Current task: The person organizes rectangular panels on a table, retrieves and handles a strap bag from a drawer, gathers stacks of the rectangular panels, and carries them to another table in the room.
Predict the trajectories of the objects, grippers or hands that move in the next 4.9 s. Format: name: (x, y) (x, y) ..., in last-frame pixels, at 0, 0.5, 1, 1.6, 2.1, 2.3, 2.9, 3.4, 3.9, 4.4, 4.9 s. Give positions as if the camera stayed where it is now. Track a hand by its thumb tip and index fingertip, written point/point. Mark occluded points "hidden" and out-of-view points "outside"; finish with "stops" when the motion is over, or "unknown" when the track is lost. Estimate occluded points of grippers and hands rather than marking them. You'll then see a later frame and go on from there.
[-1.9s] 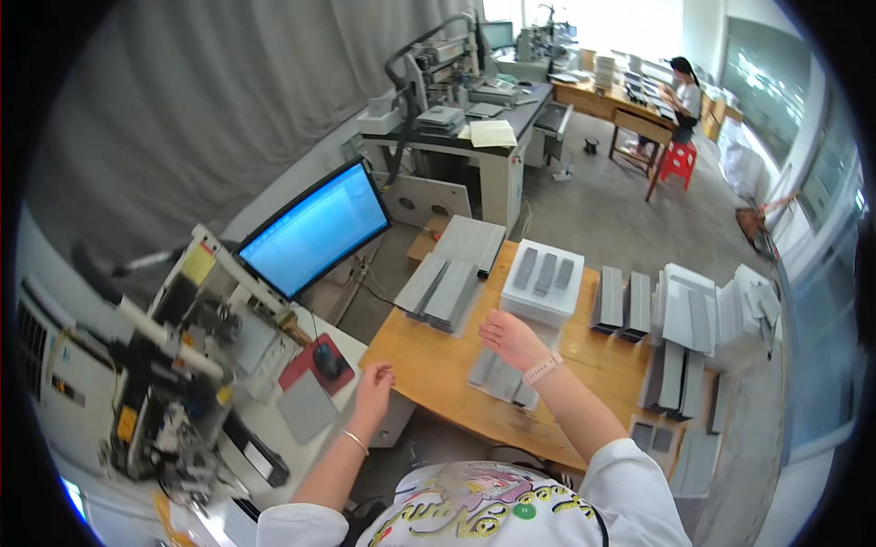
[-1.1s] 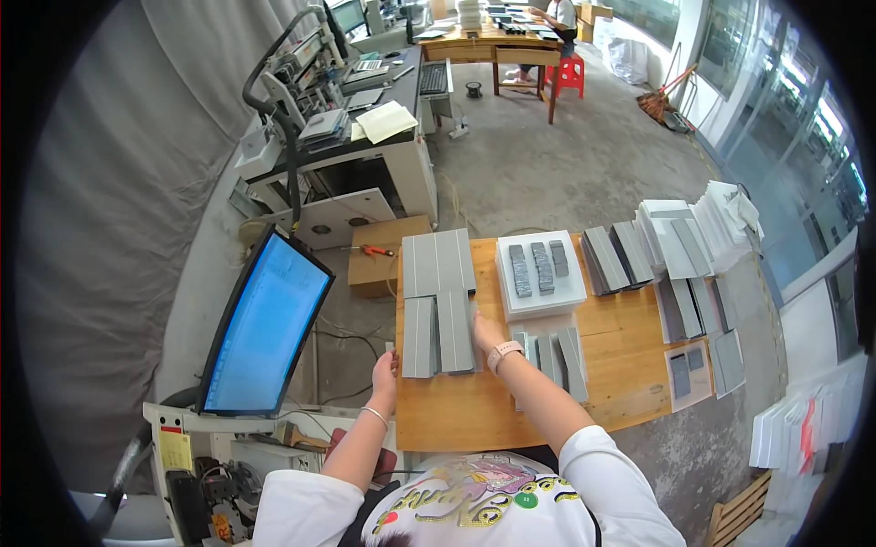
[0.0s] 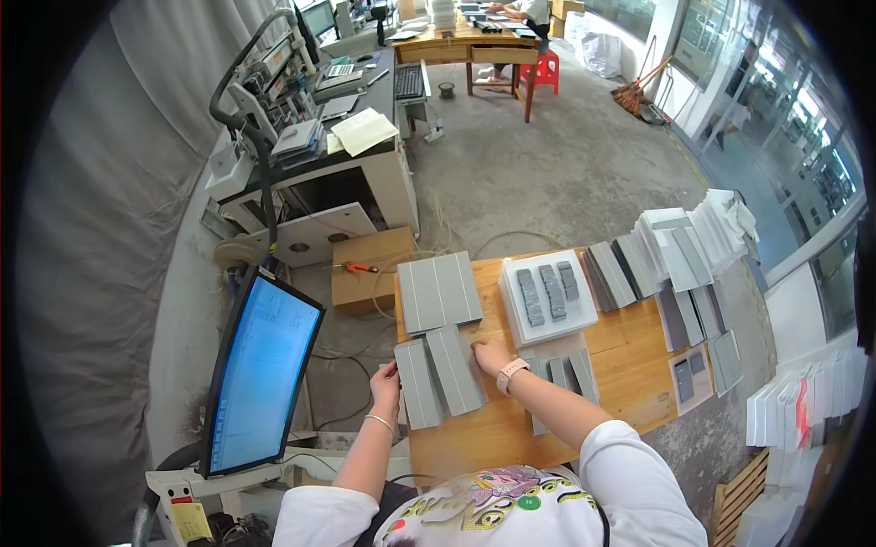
double stack of gray rectangular panels: (437, 376) (429, 396) (437, 425) (441, 428) (442, 428) (442, 427) (446, 451) (451, 458) (452, 459) (451, 463) (451, 478)
left hand: (402, 368)/(399, 359) (394, 390)/(394, 381) (394, 415)/(396, 407) (396, 415)/(398, 406) (393, 396)/(392, 390) (392, 396)/(391, 391) (393, 432)/(393, 428) (398, 443)/(395, 438) (429, 478)/(432, 472) (429, 479)/(432, 472) (425, 490)/(427, 482)
right hand: (474, 344)/(472, 346) (469, 365)/(463, 361) (466, 390)/(460, 387) (489, 419)/(480, 411) (495, 430)/(486, 421) (493, 431)/(485, 421) (505, 435)/(492, 427) (510, 442)/(499, 436) (509, 448)/(503, 442) (506, 449)/(502, 444) (508, 463)/(498, 465)

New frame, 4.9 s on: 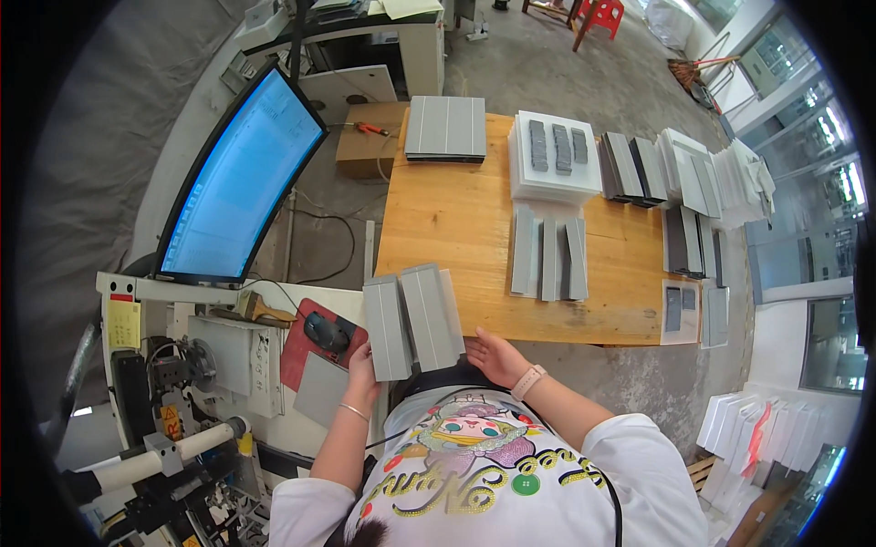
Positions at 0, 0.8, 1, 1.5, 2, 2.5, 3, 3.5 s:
double stack of gray rectangular panels: (412, 321) (420, 339) (422, 344) (419, 352) (426, 357) (440, 353) (564, 373) (691, 429)
left hand: (381, 345)/(386, 338) (382, 346)/(387, 330) (390, 353)/(389, 332) (391, 358)/(391, 337) (399, 365)/(399, 342) (409, 361)/(408, 335) (548, 372)/(539, 341) (707, 424)/(695, 409)
right hand: (476, 333)/(465, 337) (473, 337)/(451, 341) (471, 346)/(451, 342) (449, 366)/(459, 344) (452, 370)/(462, 341) (468, 366)/(475, 335) (587, 400)/(583, 370) (689, 451)/(676, 434)

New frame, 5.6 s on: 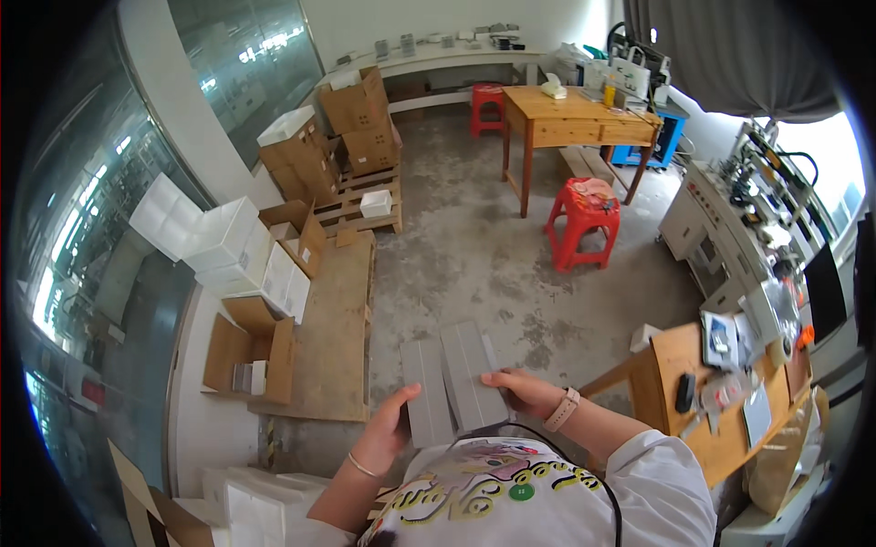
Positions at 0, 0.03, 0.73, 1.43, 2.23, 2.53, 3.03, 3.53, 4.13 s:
double stack of gray rectangular panels: (452, 383) (447, 367) (435, 156) (444, 82) (496, 62) (514, 55) (537, 52) stops
left hand: (415, 387)/(429, 387) (411, 369)/(426, 371) (416, 148)/(424, 157) (432, 77)/(438, 84) (488, 56)/(492, 62) (508, 50)/(512, 55) (531, 47)/(533, 52) (537, 46)/(540, 50) (533, 49)/(533, 54)
right hand: (484, 376)/(472, 384) (479, 358)/(468, 367) (452, 150)/(448, 168) (455, 78)/(451, 89) (504, 62)/(501, 69) (521, 55)/(519, 61) (543, 50)/(542, 57) (549, 48)/(547, 54) (543, 51)/(541, 57)

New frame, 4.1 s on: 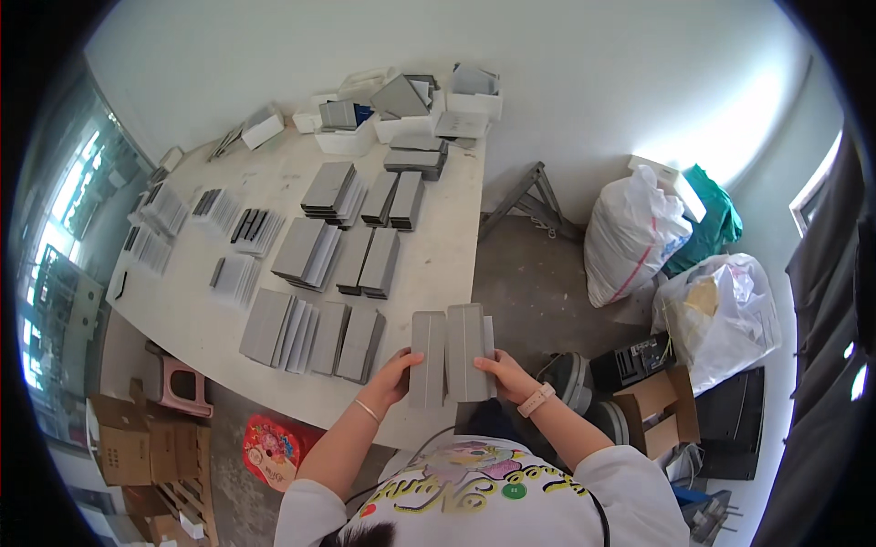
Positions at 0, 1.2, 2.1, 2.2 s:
double stack of gray rectangular panels: (450, 356) (462, 327) (485, 292) (485, 290)
left hand: (423, 354)/(429, 350) (448, 341)/(443, 343) (483, 300)/(473, 315) (484, 300)/(475, 313)
right hand: (476, 359)/(471, 356) (480, 306)/(473, 308) (494, 269)/(483, 274) (494, 268)/(482, 273)

